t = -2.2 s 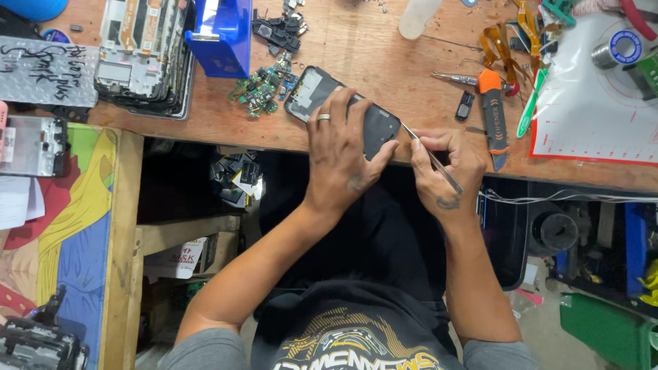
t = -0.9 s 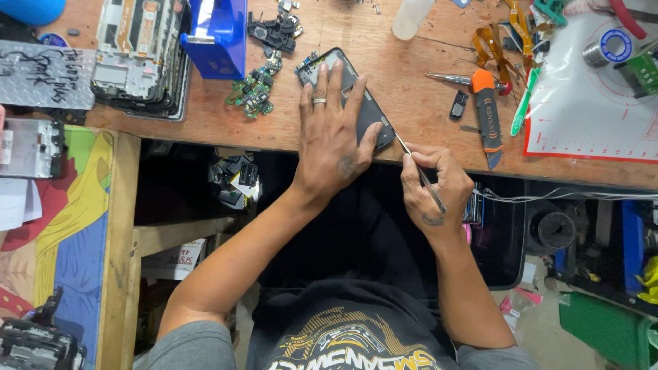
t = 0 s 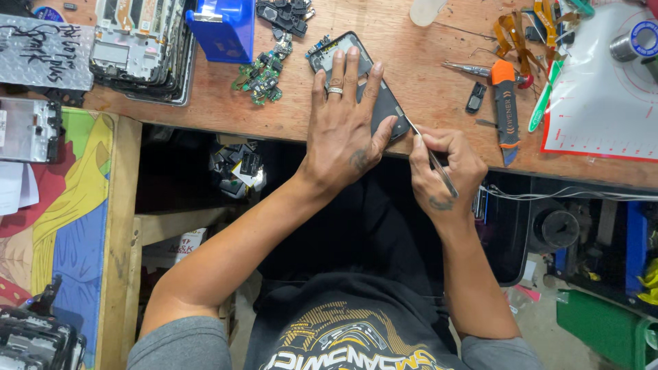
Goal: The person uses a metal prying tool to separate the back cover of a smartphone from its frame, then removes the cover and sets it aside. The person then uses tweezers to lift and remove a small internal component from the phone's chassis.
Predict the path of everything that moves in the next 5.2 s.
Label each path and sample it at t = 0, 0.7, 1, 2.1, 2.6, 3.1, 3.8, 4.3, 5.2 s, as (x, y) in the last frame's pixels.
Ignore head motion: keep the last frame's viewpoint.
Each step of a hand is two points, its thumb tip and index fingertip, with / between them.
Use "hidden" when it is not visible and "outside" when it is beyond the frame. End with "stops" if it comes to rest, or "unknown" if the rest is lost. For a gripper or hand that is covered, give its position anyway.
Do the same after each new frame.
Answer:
metal tweezers: (432, 157) (433, 164) (437, 164) (420, 154) (422, 153) (451, 131) (436, 169) (431, 155) (420, 139)
right hand: (420, 134)/(426, 139) (421, 141)/(429, 146) (420, 143)/(430, 149) (410, 135)/(418, 139) (411, 133)/(420, 139) (435, 114)/(445, 114) (424, 145)/(430, 147) (418, 134)/(423, 134) (407, 120)/(411, 119)

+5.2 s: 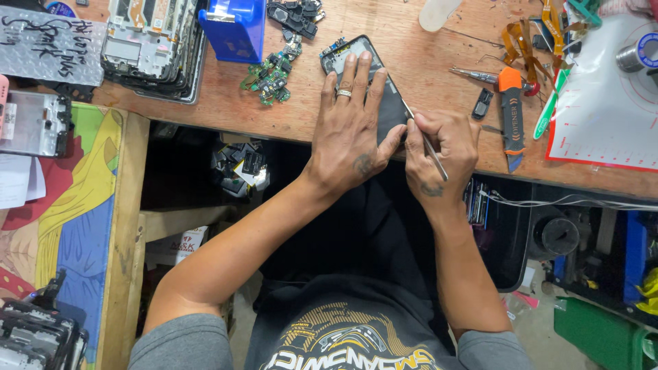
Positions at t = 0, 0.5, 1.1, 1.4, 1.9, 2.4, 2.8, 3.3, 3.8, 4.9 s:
black smartphone frame: (368, 95) (369, 96) (389, 107) stops
metal tweezers: (426, 142) (423, 131) (434, 160) (457, 171) (446, 183) (447, 183) (451, 184) (450, 183) (437, 159) (437, 141)
left hand: (401, 129)/(379, 69) (400, 133)/(380, 67) (409, 163)/(374, 59) (418, 150)/(398, 79) (420, 146)/(396, 73) (420, 146)/(395, 71) (420, 146)/(395, 71) (421, 146)/(396, 71) (418, 145)/(392, 68) (414, 142)/(396, 69)
right hand: (413, 123)/(418, 122) (409, 112)/(414, 111) (421, 136)/(429, 138) (446, 148)/(452, 149) (437, 157)/(443, 163) (438, 158)/(443, 165) (441, 159)/(446, 165) (441, 160)/(447, 165) (429, 135)/(433, 138) (427, 117)/(433, 118)

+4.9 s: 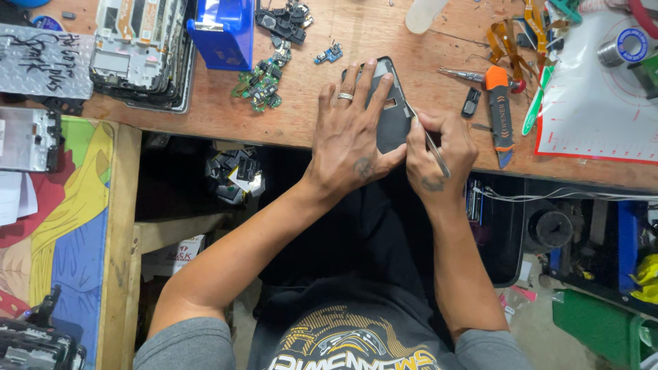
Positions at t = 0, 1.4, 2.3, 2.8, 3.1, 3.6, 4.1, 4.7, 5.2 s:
black smartphone frame: (383, 114) (388, 113) (387, 116) (387, 116) (386, 115) (388, 116) (393, 117) (395, 121) (388, 134)
metal tweezers: (429, 142) (433, 147) (426, 112) (426, 99) (427, 97) (432, 105) (439, 95) (465, 77) (463, 111)
left hand: (406, 144)/(386, 72) (409, 147)/(387, 73) (405, 149)/(389, 76) (408, 151)/(390, 76) (408, 152)/(391, 77) (407, 154)/(392, 78) (418, 154)/(394, 76) (418, 159)/(401, 80) (387, 133)/(408, 87)
right hand: (418, 119)/(424, 120) (422, 127)/(429, 127) (413, 94)/(419, 96) (412, 80)/(415, 81) (411, 80)/(418, 82) (416, 88)/(420, 88) (421, 74)/(422, 77) (439, 67)/(440, 67) (443, 94)/(448, 95)

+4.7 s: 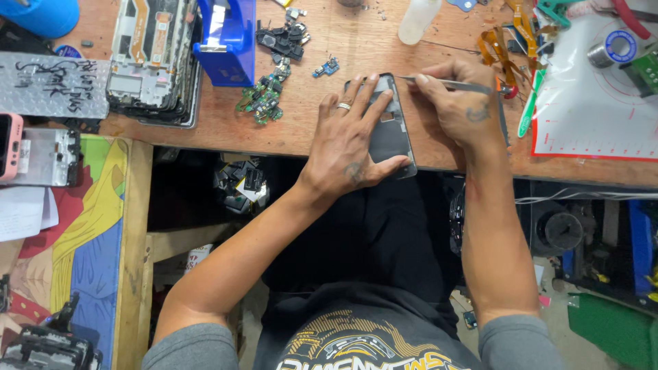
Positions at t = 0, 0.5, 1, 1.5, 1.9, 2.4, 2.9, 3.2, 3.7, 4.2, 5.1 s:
black smartphone frame: (383, 127) (377, 140) (366, 131) (364, 128) (364, 127) (360, 126) (347, 126) stops
metal tweezers: (447, 84) (448, 116) (438, 121) (435, 122) (432, 123) (440, 129) (421, 152) (419, 138) (419, 138) (415, 134) (412, 119)
left hand: (407, 162)/(386, 90) (376, 138)/(392, 95) (399, 130)/(363, 77) (396, 133)/(362, 76) (395, 135)/(369, 74) (385, 141)/(371, 73) (385, 133)/(369, 80) stops
right hand: (422, 76)/(424, 76) (427, 101)/(433, 101) (420, 106)/(425, 106) (418, 105)/(424, 107) (418, 108)/(422, 107) (420, 114)/(424, 110) (412, 133)/(417, 131) (406, 120)/(411, 119) (405, 119)/(409, 118) (400, 113)/(407, 114) (397, 103)/(401, 105)

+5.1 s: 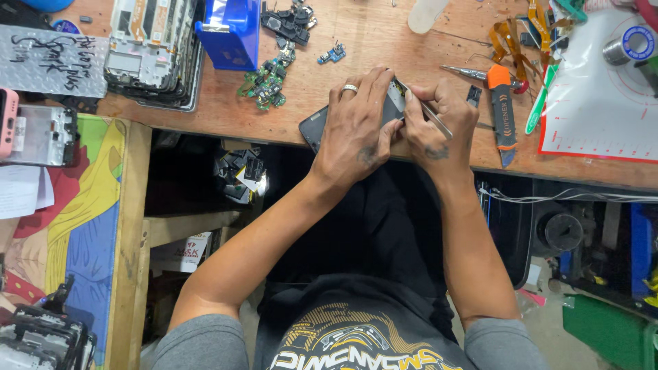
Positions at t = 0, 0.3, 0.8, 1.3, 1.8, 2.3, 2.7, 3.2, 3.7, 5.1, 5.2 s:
black smartphone frame: (357, 114) (358, 111) (357, 113) (356, 114) (356, 114) (355, 112) (359, 113) (363, 113) (366, 132) (376, 88) (374, 88)
metal tweezers: (426, 110) (440, 129) (429, 112) (417, 132) (416, 111) (417, 111) (432, 99) (451, 101) (455, 136) (449, 155) (448, 155)
left hand: (393, 125)/(385, 70) (394, 124)/(375, 51) (398, 126)/(379, 54) (394, 128)/(380, 59) (393, 129)/(381, 60) (396, 128)/(380, 59) (397, 131)/(383, 60) (398, 141)/(394, 67) (402, 163)/(410, 96) (409, 135)/(406, 100) (410, 136)/(406, 99)
right hand: (412, 93)/(415, 95) (424, 107)/(428, 106) (413, 94)/(418, 95) (407, 121)/(415, 112) (409, 100)/(410, 89) (411, 103)/(412, 94) (418, 93)/(418, 85) (435, 95)/(431, 87) (443, 129)/(440, 118) (441, 142)/(444, 134) (441, 141)/(445, 135)

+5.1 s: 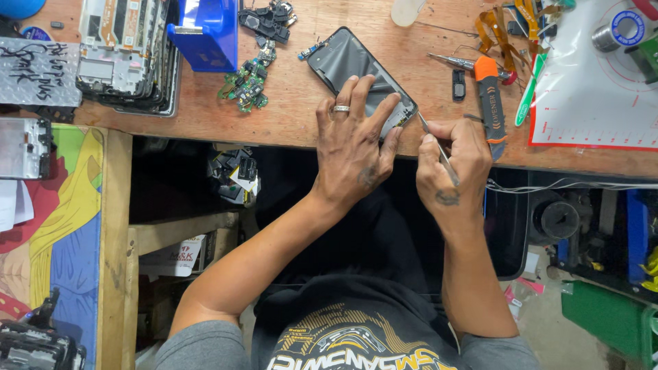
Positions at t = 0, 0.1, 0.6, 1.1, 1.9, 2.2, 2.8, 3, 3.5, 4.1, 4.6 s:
black smartphone frame: (362, 83) (360, 84) (360, 87) (364, 99) (364, 100) (364, 100) (363, 99) (385, 81) (382, 112) (339, 41) (264, 34)
metal tweezers: (439, 150) (438, 150) (432, 149) (438, 145) (480, 204) (487, 173) (462, 77) (512, 98) (569, 110) (467, 77) (467, 77)
left hand: (398, 131)/(394, 95) (399, 132)/(393, 94) (405, 131)/(394, 95) (421, 137)/(392, 98) (419, 193)/(409, 189) (403, 219)/(380, 225) (320, 134)/(314, 112) (334, 100)/(298, 46) (316, 117)/(325, 103) (290, 77)/(279, 76) (223, 70)/(209, 68)
right hand: (430, 138)/(433, 130) (430, 137)/(434, 130) (426, 133)/(429, 126) (433, 131)/(437, 126) (478, 208)/(463, 199) (489, 178)/(479, 158) (380, 142)/(410, 100) (406, 120)/(438, 97) (469, 119)/(521, 101) (437, 120)/(432, 109) (400, 137)/(437, 87)

